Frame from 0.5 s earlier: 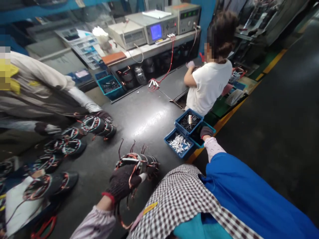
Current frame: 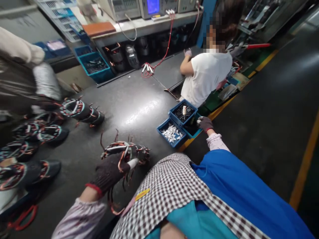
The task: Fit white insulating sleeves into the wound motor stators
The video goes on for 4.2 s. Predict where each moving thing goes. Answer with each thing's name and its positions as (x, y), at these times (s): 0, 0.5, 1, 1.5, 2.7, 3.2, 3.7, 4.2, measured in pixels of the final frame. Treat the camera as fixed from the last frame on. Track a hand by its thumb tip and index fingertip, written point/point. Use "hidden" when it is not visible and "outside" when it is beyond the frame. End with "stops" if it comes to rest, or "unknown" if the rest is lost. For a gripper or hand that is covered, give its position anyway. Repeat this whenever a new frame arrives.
wound motor stator: (119, 154) (111, 169) (109, 165) (118, 164) (116, 167) (120, 160) (119, 160) (125, 158)
thin black sleeves: hidden hidden (115, 146) (137, 147) (134, 150) (144, 149) (142, 150) hidden
left hand: (134, 160)/(129, 164) (134, 142)/(135, 131) (106, 145)/(108, 144) (114, 157)/(107, 150) (116, 154)/(113, 150) (117, 154)/(107, 151) (119, 154)/(110, 151) (122, 156)/(115, 151)
right hand: (198, 122)/(197, 121) (136, 141)/(139, 137) (117, 143)/(118, 140) (140, 147)/(140, 146) (137, 148)/(137, 143) (148, 150)/(148, 148) (145, 151)/(144, 149) (140, 152)/(142, 155)

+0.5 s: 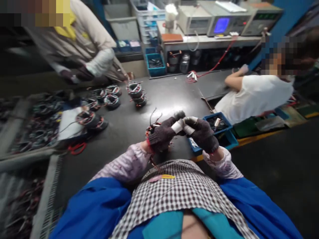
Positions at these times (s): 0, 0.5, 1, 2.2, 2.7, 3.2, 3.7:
thin black sleeves: hidden (166, 121) (173, 131) (173, 132) (174, 138) (172, 137) hidden
left hand: (186, 123)/(183, 116) (164, 117)/(161, 118) (162, 130)/(156, 123) (165, 127)/(160, 125) (160, 129)/(154, 124) (163, 130)/(156, 125) (165, 131)/(160, 126)
right hand: (182, 124)/(181, 123) (168, 120)/(167, 119) (177, 132)/(175, 132) (177, 131)/(177, 128) (178, 139)/(177, 138) (175, 139)/(173, 138) (169, 138)/(169, 142)

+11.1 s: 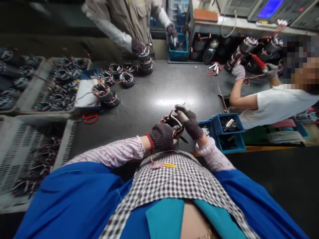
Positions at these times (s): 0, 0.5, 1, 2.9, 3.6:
wound motor stator: (171, 126) (152, 120) (125, 129) stops
left hand: (176, 140)/(177, 133) (162, 127)/(164, 121) (130, 128)/(130, 124) unknown
right hand: (174, 110)/(172, 106) (188, 124)/(185, 122) (175, 127)/(177, 122) (171, 119)/(171, 121) (165, 122)/(166, 122)

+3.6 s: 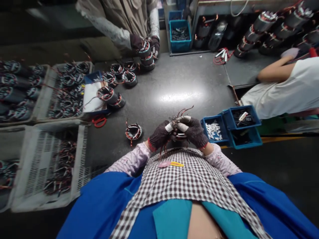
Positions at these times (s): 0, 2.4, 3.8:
wound motor stator: (179, 129) (151, 127) (151, 127)
left hand: (179, 121)/(183, 120) (177, 139)/(178, 135) (174, 137)/(179, 135)

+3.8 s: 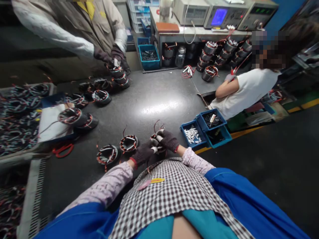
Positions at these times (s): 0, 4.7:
wound motor stator: (158, 143) (113, 162)

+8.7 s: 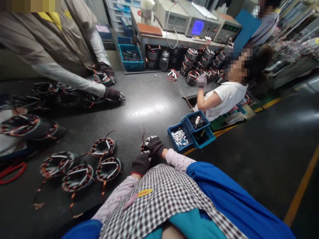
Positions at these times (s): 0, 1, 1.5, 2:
left hand: (149, 157)/(151, 154) (153, 155)/(154, 154) (153, 149)/(152, 143) (156, 144)/(158, 144)
right hand: (144, 151)/(146, 146) (153, 145)/(154, 136) (154, 145)/(153, 141) (152, 147)/(152, 140)

